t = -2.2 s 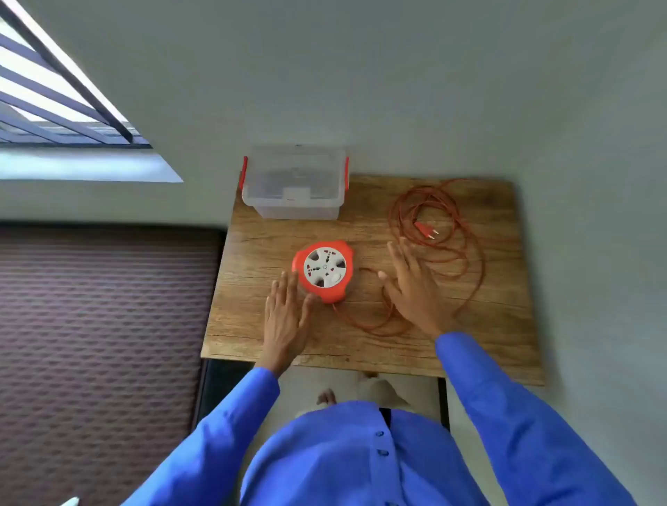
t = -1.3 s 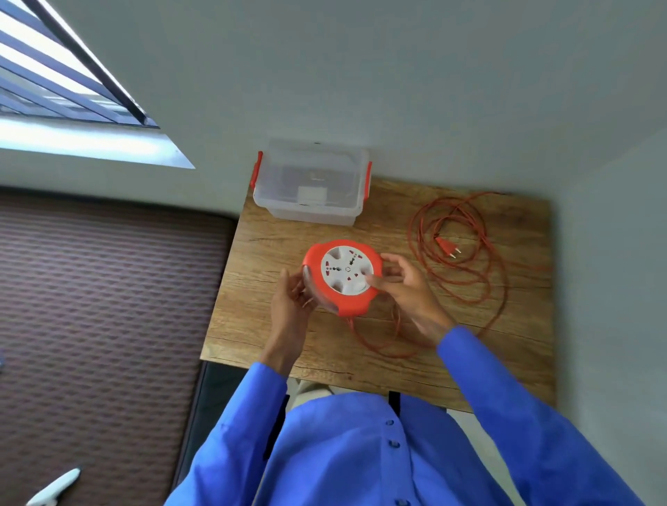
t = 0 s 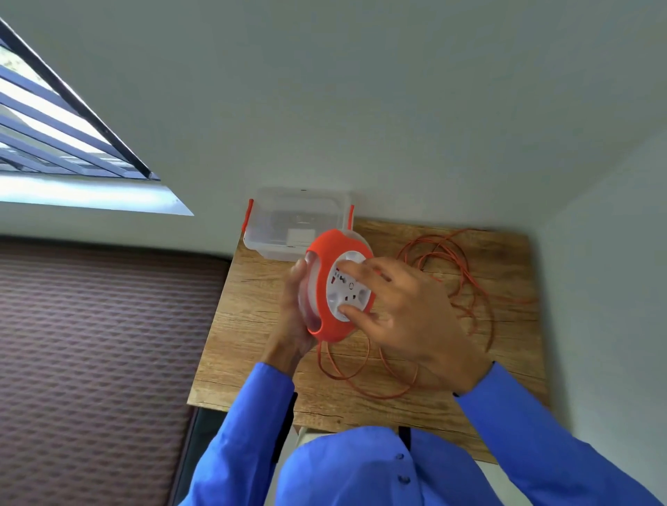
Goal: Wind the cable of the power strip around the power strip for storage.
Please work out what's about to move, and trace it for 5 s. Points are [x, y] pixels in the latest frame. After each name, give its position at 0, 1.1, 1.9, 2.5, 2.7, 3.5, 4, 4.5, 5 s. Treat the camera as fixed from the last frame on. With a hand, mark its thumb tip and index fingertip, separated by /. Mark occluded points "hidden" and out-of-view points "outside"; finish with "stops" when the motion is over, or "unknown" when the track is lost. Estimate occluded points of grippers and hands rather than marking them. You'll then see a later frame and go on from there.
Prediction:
orange and white power strip reel with cable: [337, 285] [340, 277] [332, 284] [338, 287] [345, 289] [337, 286] [348, 295] [338, 290] [344, 294]
left hand: [316, 252]/[358, 256] [329, 257]/[366, 247] [303, 255]/[347, 240] [315, 261]/[361, 255] [332, 264]/[372, 260] [307, 259]/[355, 248] [338, 274]/[374, 272] [310, 262]/[356, 254] [317, 264]/[364, 261]
right hand: [343, 305]/[346, 262] [344, 294]/[357, 246] [370, 307]/[368, 265] [340, 297]/[353, 260] [360, 260]/[357, 289] [348, 309]/[347, 258] [361, 266]/[355, 292] [381, 271]/[379, 277] [348, 316]/[345, 267]

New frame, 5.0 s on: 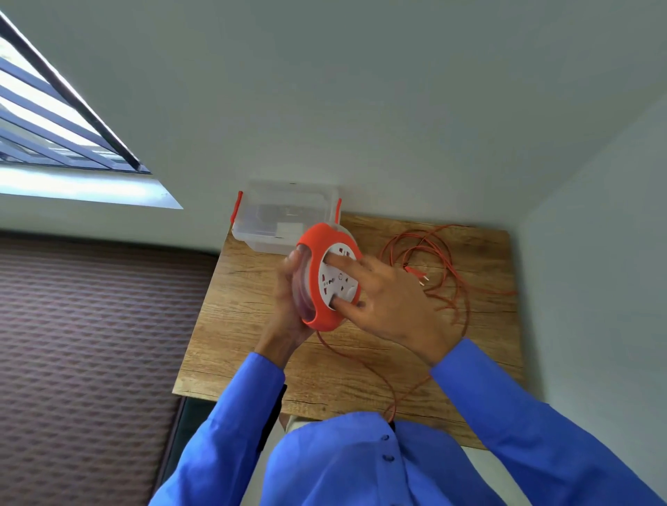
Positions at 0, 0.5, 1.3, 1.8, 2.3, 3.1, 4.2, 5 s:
orange and white power strip reel with cable: [327, 276] [332, 275] [329, 264] [343, 272] [339, 265] [335, 165] [340, 122] [329, 165]
left hand: [301, 246]/[348, 246] [309, 248]/[353, 243] [303, 236]/[351, 236] [330, 246]/[370, 250] [314, 235]/[354, 231] [305, 115]/[361, 107] [303, 51]/[379, 53] [295, 122]/[338, 95]
right hand: [331, 298]/[329, 251] [354, 260]/[340, 302] [336, 287]/[329, 242] [366, 251]/[356, 294] [361, 284]/[355, 243] [340, 121]/[366, 170] [366, 165]/[335, 100] [382, 116]/[371, 180]

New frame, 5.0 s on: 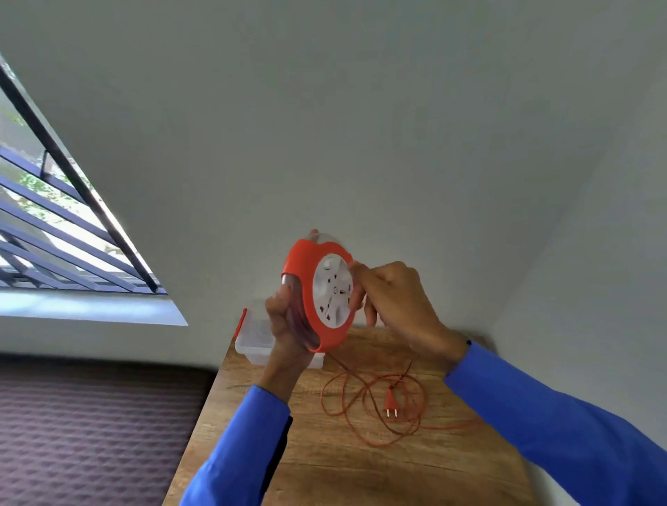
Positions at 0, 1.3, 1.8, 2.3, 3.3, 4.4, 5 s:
orange and white power strip reel with cable: [320, 293] [332, 313] [322, 315] [327, 326] [333, 331] [329, 313] [328, 305]
left hand: [299, 273]/[325, 247] [311, 292]/[337, 277] [292, 286]/[325, 277] [307, 297]/[336, 287] [308, 302]/[341, 293] [305, 288]/[337, 276] [301, 276]/[330, 266]
right hand: [353, 261]/[349, 301] [362, 289]/[366, 325] [342, 335]/[324, 295] [325, 310]/[347, 310] [340, 354]/[332, 306] [343, 334]/[337, 286] [330, 328]/[349, 269]

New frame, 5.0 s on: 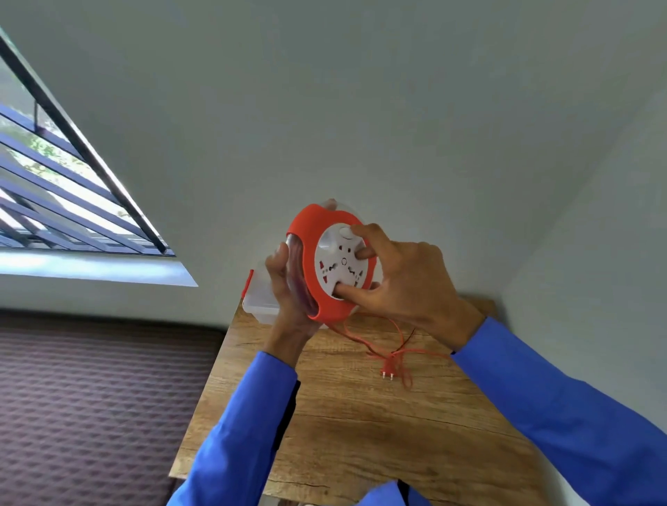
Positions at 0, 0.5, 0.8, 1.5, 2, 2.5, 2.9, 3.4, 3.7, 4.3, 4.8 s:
orange and white power strip reel with cable: [331, 263] [336, 262] [341, 265] [339, 273] [340, 277] [336, 285] [333, 284] [330, 284] [332, 281] [339, 286] [346, 287]
left hand: [301, 230]/[334, 223] [322, 234]/[349, 223] [317, 233]/[355, 213] [309, 242]/[350, 234] [318, 245]/[354, 235] [310, 255]/[349, 240] [304, 254]/[350, 242] [297, 255]/[342, 246] [296, 254]/[346, 244] [314, 254]/[355, 239] [317, 252]/[360, 242]
right hand: [333, 286]/[354, 225] [334, 277]/[353, 233] [361, 233]/[362, 272] [369, 292]/[351, 253] [337, 293]/[352, 249] [362, 253]/[356, 304] [367, 305]/[358, 272] [348, 315]/[326, 274] [354, 307]/[329, 271] [369, 259]/[361, 303] [368, 315]/[342, 282]

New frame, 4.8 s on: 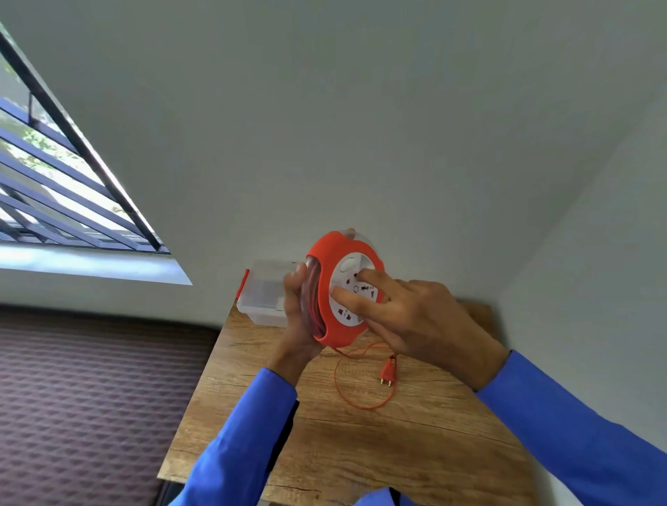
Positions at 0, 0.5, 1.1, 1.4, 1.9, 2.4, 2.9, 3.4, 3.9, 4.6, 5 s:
orange and white power strip reel with cable: [343, 289] [339, 286] [347, 280] [331, 282] [329, 283] [331, 280] [337, 287] [329, 292] [335, 296] stops
left hand: [314, 253]/[358, 244] [318, 249]/[355, 237] [336, 256]/[358, 239] [304, 253]/[346, 238] [295, 250]/[341, 241] [300, 249]/[340, 236] [332, 269]/[364, 251] [312, 264]/[343, 253] [307, 263]/[347, 250] [302, 257]/[341, 246] [310, 258]/[346, 245]
right hand: [364, 318]/[339, 284] [358, 306]/[336, 276] [357, 256]/[354, 278] [381, 271]/[392, 232] [347, 322]/[327, 282] [338, 310]/[336, 253] [364, 262]/[351, 305] [342, 310]/[337, 259] [343, 318]/[333, 274] [356, 318]/[334, 279] [338, 322]/[339, 265]

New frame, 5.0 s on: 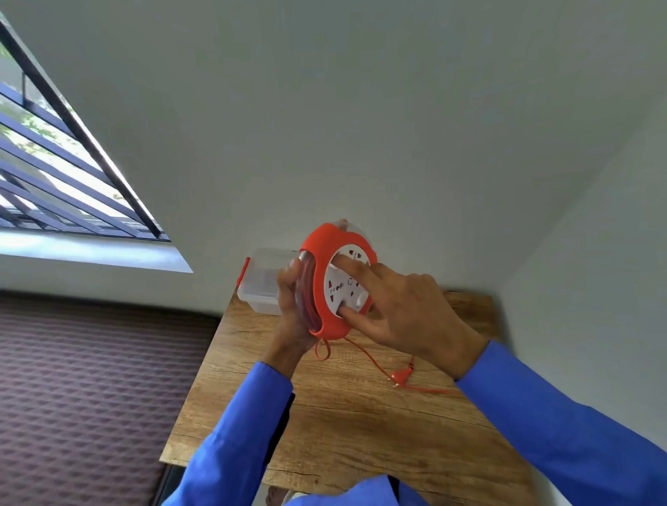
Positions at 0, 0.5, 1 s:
left hand: [311, 245]/[348, 233] [335, 263]/[366, 245] [314, 252]/[347, 238]
right hand: [339, 312]/[341, 253] [365, 260]/[360, 308] [344, 311]/[340, 249]

